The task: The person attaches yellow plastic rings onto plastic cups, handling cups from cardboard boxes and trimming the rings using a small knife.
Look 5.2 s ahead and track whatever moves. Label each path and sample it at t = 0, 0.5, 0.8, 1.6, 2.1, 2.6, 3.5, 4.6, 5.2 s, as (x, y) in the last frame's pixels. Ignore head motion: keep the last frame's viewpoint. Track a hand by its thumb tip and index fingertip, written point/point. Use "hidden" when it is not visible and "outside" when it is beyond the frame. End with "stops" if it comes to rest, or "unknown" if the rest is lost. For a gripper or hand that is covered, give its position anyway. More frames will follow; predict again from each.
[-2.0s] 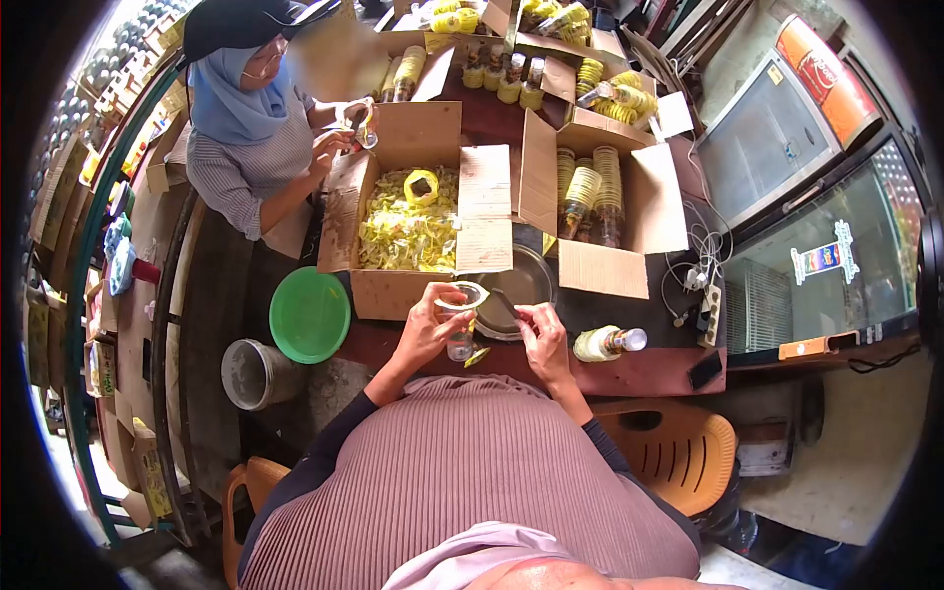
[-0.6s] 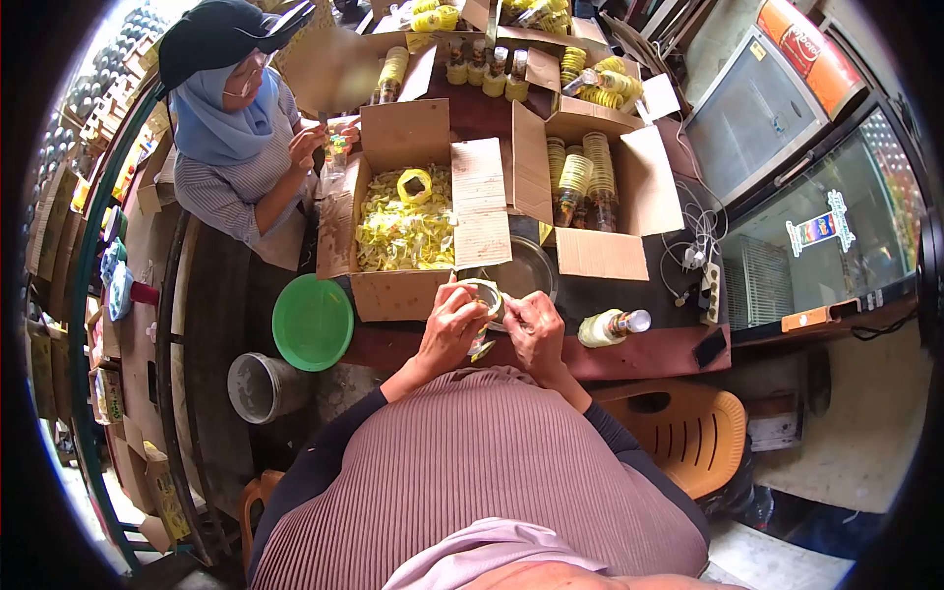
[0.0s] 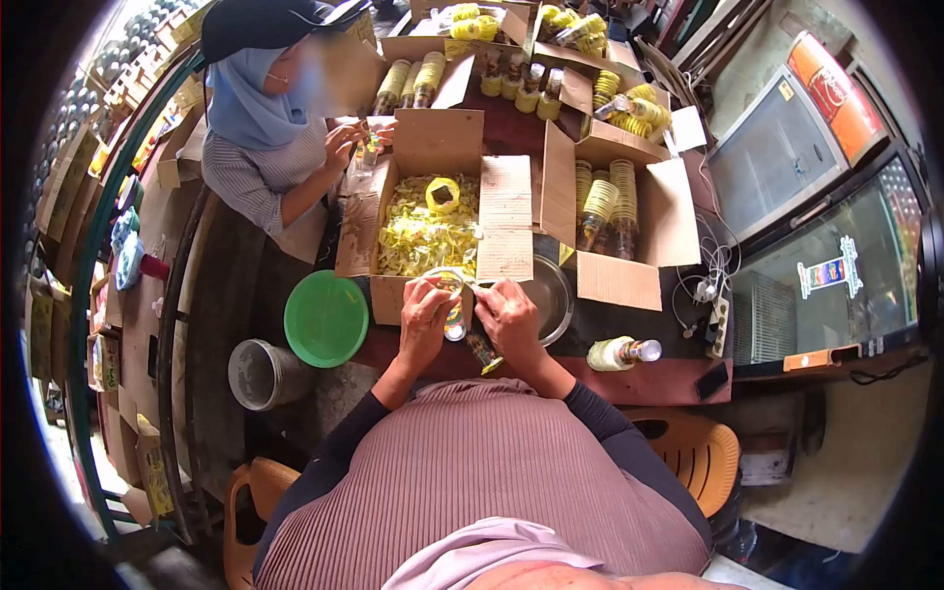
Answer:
clear plastic cup with yellow rim: (448, 299) (449, 312) (440, 318) (419, 295) (412, 279) (425, 280) (437, 287) (440, 292) (423, 279)
small knife blade: (472, 288) (468, 294) (455, 303) (416, 284) (407, 263) (418, 252) (437, 261) (448, 262) (487, 301)
left hand: (455, 298)/(451, 294) (452, 314)/(449, 308) (441, 317)/(437, 310) (424, 293)/(422, 286) (417, 265)/(415, 258) (424, 273)/(422, 267) (439, 285)/(438, 277) (439, 281)/(435, 277) (423, 289)/(420, 278)
right hand: (479, 301)/(480, 290) (474, 298)/(472, 288) (467, 319)/(467, 307) (441, 296)/(442, 285) (436, 276)/(439, 265) (449, 276)/(453, 271) (463, 275)/(467, 271) (461, 277)/(467, 274) (507, 324)/(507, 317)

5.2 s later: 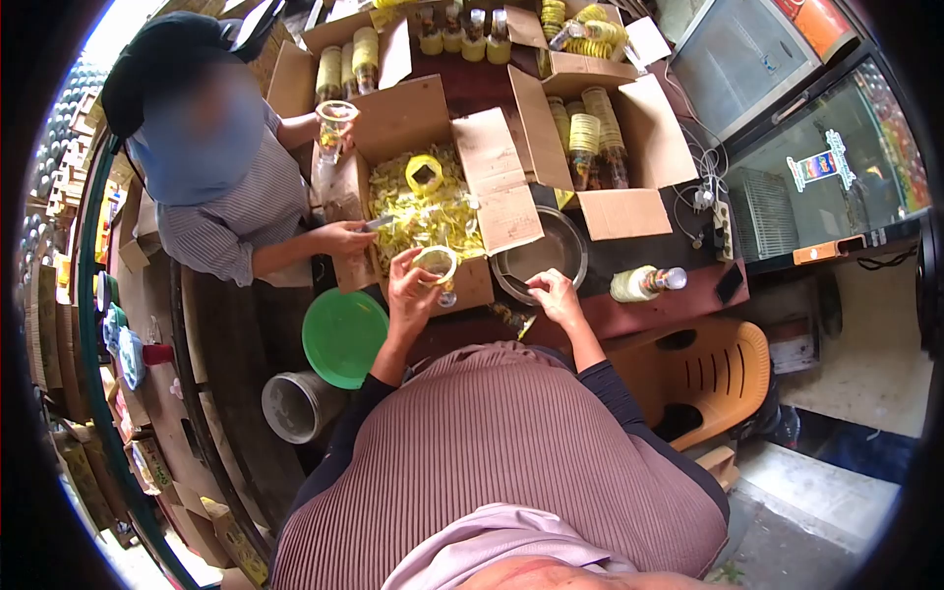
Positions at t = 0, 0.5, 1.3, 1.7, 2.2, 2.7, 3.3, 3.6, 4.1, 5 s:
clear plastic cup with yellow rim: (438, 273) (444, 288) (441, 282) (436, 273) (444, 284) (440, 289) (447, 282) (448, 283) (454, 288) (468, 291)
small knife blade: (516, 280) (553, 323) stops
left hand: (442, 282)/(436, 274) (442, 289)/(438, 289) (439, 282)/(435, 280) (434, 272)/(429, 270) (440, 283)/(436, 282) (436, 289)/(432, 289) (443, 284)/(437, 283) (443, 282)/(437, 283) (452, 286)/(444, 286) (466, 296)/(462, 293)
right hand: (531, 287)/(530, 281) (562, 327)/(563, 319) (538, 353)/(536, 352) (544, 335)/(545, 332) (609, 520)/(556, 519) (576, 521)/(556, 525) (657, 521)/(619, 510) (670, 535)/(598, 513) (682, 514)/(660, 472) (563, 331)/(571, 322)

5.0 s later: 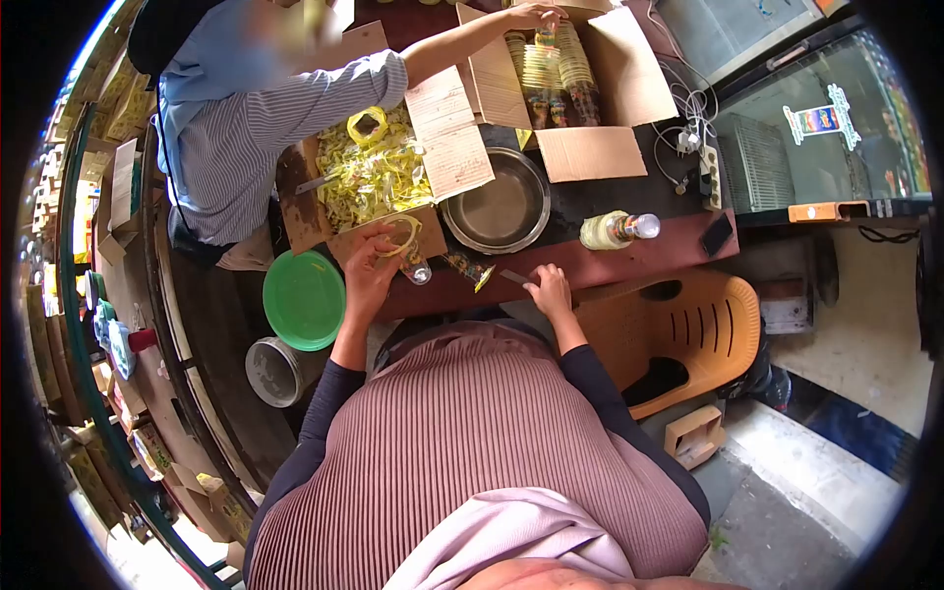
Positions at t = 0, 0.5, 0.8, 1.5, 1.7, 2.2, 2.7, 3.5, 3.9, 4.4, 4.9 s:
clear plastic cup with yellow rim: (403, 245) (424, 244) (423, 240) (409, 212) (407, 210) (408, 219) (402, 220) (405, 228) (400, 231) (406, 236) (411, 244)
small knife blade: (516, 277) (517, 277) (524, 276) (461, 187) (433, 194) (431, 210) (418, 196) (424, 209) (418, 205) stops
left hand: (401, 250)/(397, 248) (424, 255)/(412, 255) (433, 250)/(402, 217) (425, 219)/(385, 190) (423, 217)/(381, 190) (415, 217)/(384, 197) (402, 209)/(378, 193) (406, 216)/(387, 198) (401, 223)/(379, 201) (403, 225)/(382, 204) (402, 224)/(395, 211)
right hand: (526, 282)/(534, 272) (528, 281)/(532, 268) (530, 279)/(532, 268) (475, 201)/(480, 193) (452, 203)/(452, 195) (444, 203)/(438, 194) (428, 193)/(426, 189) (434, 203)/(435, 199) (426, 204)/(427, 201) (431, 208)/(431, 201) (432, 207)/(436, 200)

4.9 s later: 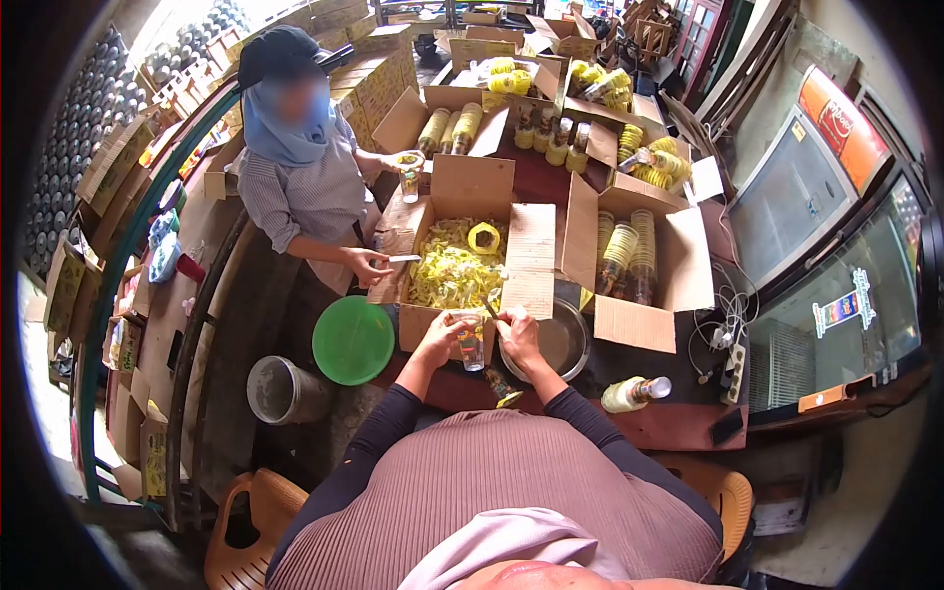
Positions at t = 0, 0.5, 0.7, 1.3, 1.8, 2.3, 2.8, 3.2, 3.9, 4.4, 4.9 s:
clear plastic cup with yellow rim: (469, 338) (463, 334) (463, 342) (462, 370) (470, 385) (443, 428) (409, 454) (397, 461) (402, 478) (418, 495) (449, 513)
small knife blade: (490, 308) (497, 312) (496, 312) (487, 362) (483, 373) (470, 406) (490, 452) (445, 437) (416, 470) (438, 491) (468, 504)
left hand: (470, 318)/(468, 308) (469, 322)/(467, 306) (470, 334)/(468, 314) (473, 364)/(466, 341) (483, 378)/(474, 352) (459, 425)/(460, 397) (422, 456)/(426, 426) (398, 478)/(398, 444) (404, 494)/(398, 463) (415, 503)/(419, 481) (438, 518)/(453, 503)
right hand: (498, 318)/(502, 314) (503, 322)/(505, 319) (495, 323)/(495, 323) (490, 352)/(488, 350) (496, 375)/(497, 374) (474, 421)/(476, 416) (488, 464)/(491, 462) (446, 451)/(451, 448) (433, 487)/(430, 481) (450, 501)/(448, 493) (474, 513)/(476, 510)

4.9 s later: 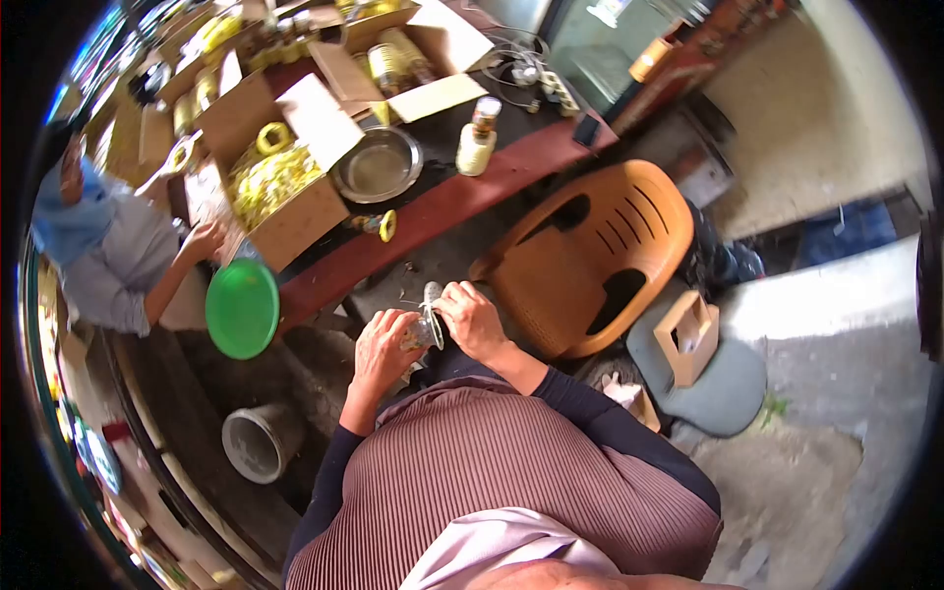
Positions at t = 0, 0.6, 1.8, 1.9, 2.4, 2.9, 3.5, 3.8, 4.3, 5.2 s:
clear plastic cup with yellow rim: (423, 330) (481, 317) (489, 279) (488, 278) (429, 270) (342, 237) (317, 216) (315, 225) (318, 227) (298, 186)
small knife blade: (428, 305) (483, 291) (498, 246) (496, 250) (421, 244) (343, 215) (315, 190) (312, 201) (321, 204) (319, 169)
left hand: (422, 346)/(415, 315) (473, 330)/(478, 300) (482, 285)/(481, 264) (480, 286)/(480, 265) (421, 275)/(420, 261) (335, 243)/(334, 230) (312, 227)/(306, 202) (308, 229)/(307, 211) (308, 227)/(310, 215) (316, 188)/(293, 174)
right hand: (440, 307)/(439, 305) (505, 302)/(503, 298) (518, 249)/(518, 244) (516, 249)/(515, 245) (431, 227)/(435, 230) (357, 206)/(360, 208) (332, 186)/(333, 185) (327, 193)/(332, 196) (339, 202)/(341, 202) (330, 174)/(329, 168)

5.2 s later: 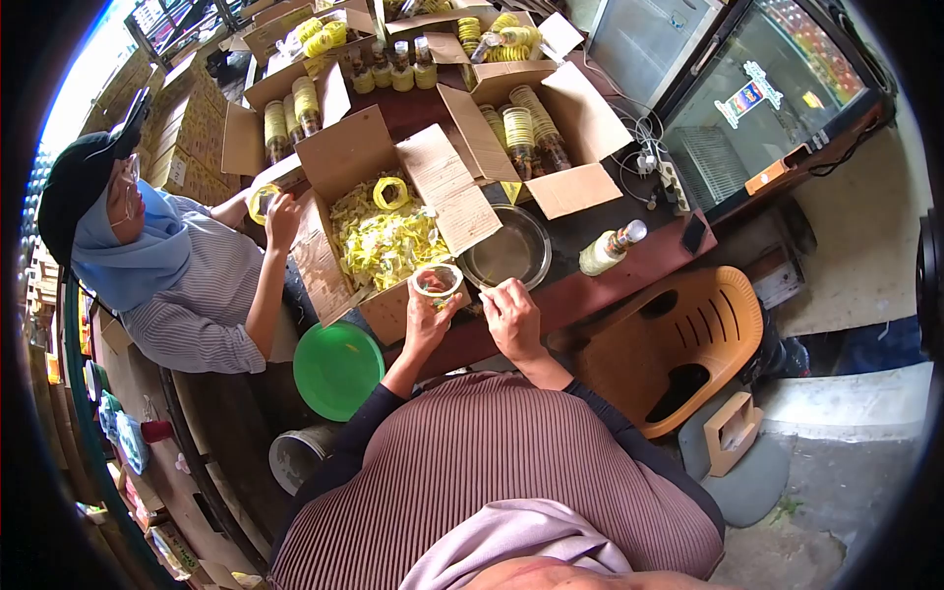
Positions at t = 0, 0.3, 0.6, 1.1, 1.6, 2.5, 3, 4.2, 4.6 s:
clear plastic cup with yellow rim: (438, 285) (450, 285) (446, 278) (447, 283) (446, 291) (512, 277) (646, 226) (629, 236) (629, 236)
small knife blade: (475, 285) (481, 284) (479, 285) (474, 281) (477, 285) (531, 293) (615, 312) (600, 295) (568, 295)
left hand: (459, 293)/(433, 268) (470, 295)/(447, 272) (466, 286)/(442, 265) (464, 289)/(444, 270) (462, 303)/(446, 269) (522, 280)/(503, 246) (634, 231)/(644, 201) (610, 207)/(607, 188) (394, 190)/(382, 174)
right hand: (486, 293)/(487, 288) (490, 289)/(491, 284) (492, 290)/(494, 287) (483, 282)/(486, 278) (488, 286)/(492, 284) (542, 302)/(545, 299) (621, 323)/(625, 319) (609, 302)/(612, 298) (578, 304)/(580, 298)

